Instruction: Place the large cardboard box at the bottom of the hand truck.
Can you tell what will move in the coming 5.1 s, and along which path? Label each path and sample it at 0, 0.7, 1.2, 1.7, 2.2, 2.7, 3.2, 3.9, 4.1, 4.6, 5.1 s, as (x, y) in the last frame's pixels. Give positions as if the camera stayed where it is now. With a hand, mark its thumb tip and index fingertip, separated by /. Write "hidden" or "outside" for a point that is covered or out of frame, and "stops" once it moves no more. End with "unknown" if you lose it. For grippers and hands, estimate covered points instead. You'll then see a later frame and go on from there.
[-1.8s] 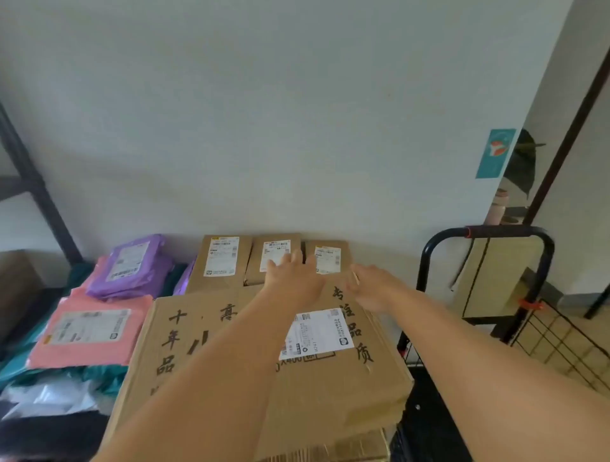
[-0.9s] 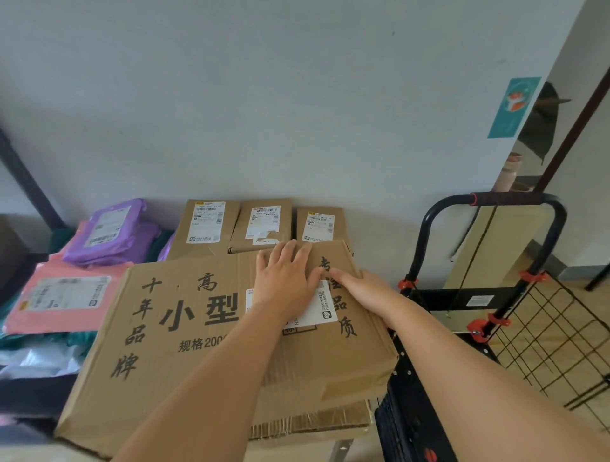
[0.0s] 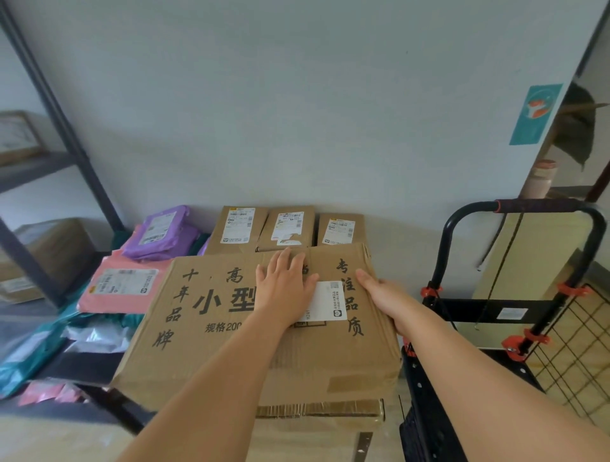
large cardboard box with label on the right: (267, 319) (282, 366) (452, 424) outside outside outside (582, 414) outside outside outside outside
left hand: (314, 271)/(300, 249) (239, 299)/(220, 280) (327, 300)/(285, 276) (558, 322)/(487, 289) outside/(554, 362) (573, 386)/(511, 356) (539, 405)/(476, 362) outside outside outside outside
right hand: (353, 266)/(355, 286) (416, 326)/(416, 344) outside outside outside outside outside outside outside outside outside

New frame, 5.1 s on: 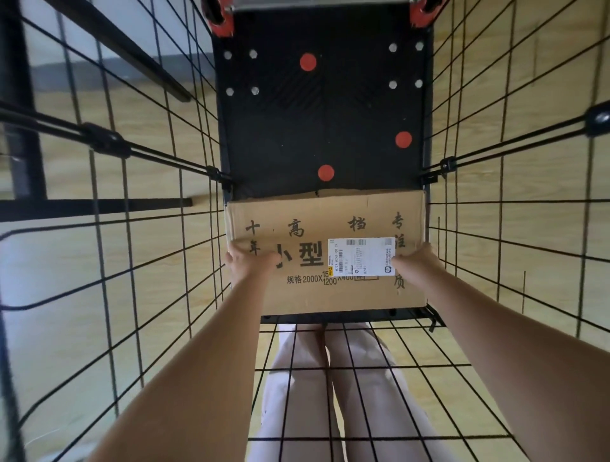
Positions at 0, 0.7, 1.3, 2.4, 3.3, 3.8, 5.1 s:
left hand: (276, 261)/(238, 241) (285, 287)/(265, 245) outside unknown
right hand: (398, 264)/(419, 248) (391, 248)/(398, 249) (119, 373)/(184, 311) unknown

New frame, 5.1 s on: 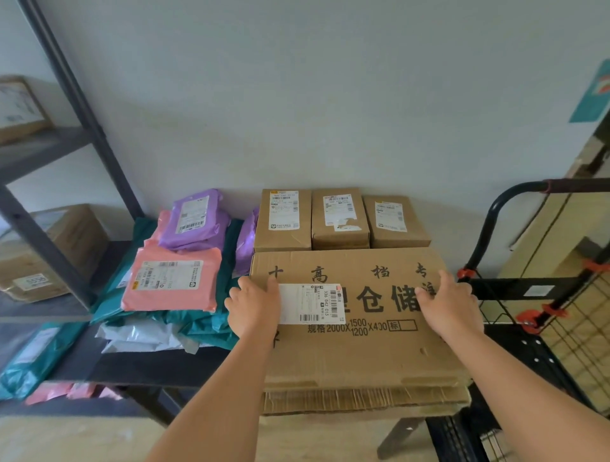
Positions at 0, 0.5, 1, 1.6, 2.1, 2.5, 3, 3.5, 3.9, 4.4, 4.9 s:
large cardboard box with label on the left: (355, 314) (391, 316) (519, 354) outside outside outside (599, 339) (549, 368) (534, 384) (527, 387) (530, 382)
left hand: (270, 276)/(246, 281) (304, 267)/(279, 273) (422, 293)/(383, 293) outside/(554, 335) outside/(584, 321) (594, 294)/(556, 285) (548, 331)/(514, 320) (513, 374)/(479, 355) (489, 388)/(469, 372) (501, 408)/(463, 380) (516, 417)/(484, 390)
right hand: (417, 288)/(441, 271) (474, 292)/(508, 276) outside outside outside outside outside (598, 367)/(605, 366) (578, 385)/(586, 385) (582, 414)/(582, 408) (596, 420)/(606, 418)

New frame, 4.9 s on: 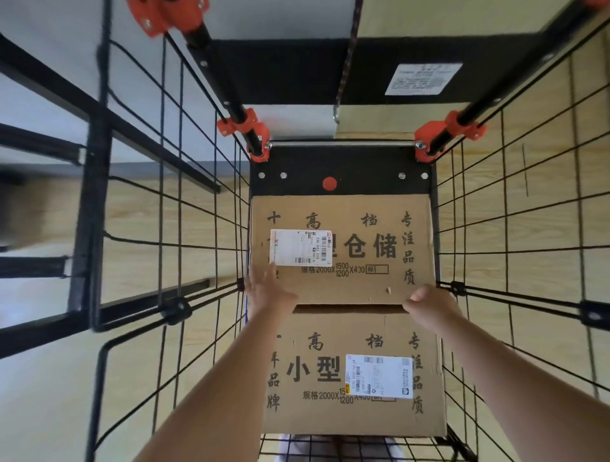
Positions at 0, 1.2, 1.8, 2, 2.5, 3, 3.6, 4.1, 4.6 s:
left hand: (287, 298)/(270, 258) outside unknown
right hand: (407, 302)/(415, 307) (328, 400)/(340, 442) outside outside unknown

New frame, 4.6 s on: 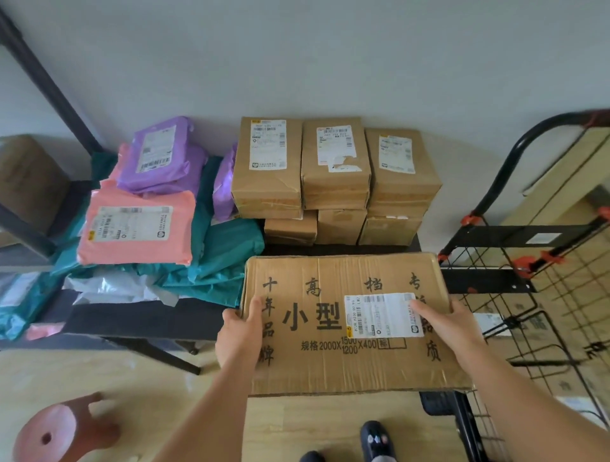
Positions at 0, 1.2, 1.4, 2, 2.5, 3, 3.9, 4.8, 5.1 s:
large worn taped cardboard box: (351, 322) (577, 383) outside outside outside outside (573, 379) (527, 319) (531, 318)
left hand: (255, 296)/(243, 317) (449, 331)/(416, 345) (514, 343)/(476, 355) outside outside/(570, 254) (561, 312)/(520, 303) (530, 372)/(502, 372) (499, 325)/(461, 310) (501, 325)/(464, 308)
right hand: (408, 302)/(431, 302) outside outside outside outside outside outside (579, 321)/(580, 314) (579, 321)/(579, 312)

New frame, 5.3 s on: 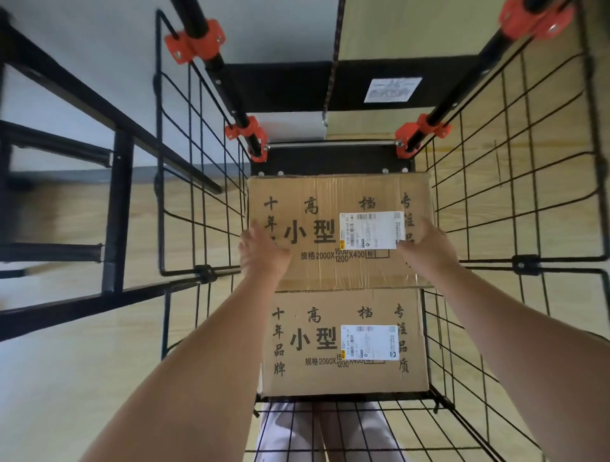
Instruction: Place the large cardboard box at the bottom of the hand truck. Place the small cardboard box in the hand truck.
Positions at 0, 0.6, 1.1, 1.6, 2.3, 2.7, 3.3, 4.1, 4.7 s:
left hand: (290, 249)/(253, 219) (289, 286)/(266, 236) (171, 375)/(158, 312) outside outside outside outside unknown
right hand: (400, 245)/(413, 219) (412, 260)/(417, 225) (326, 326)/(317, 305) outside outside outside unknown

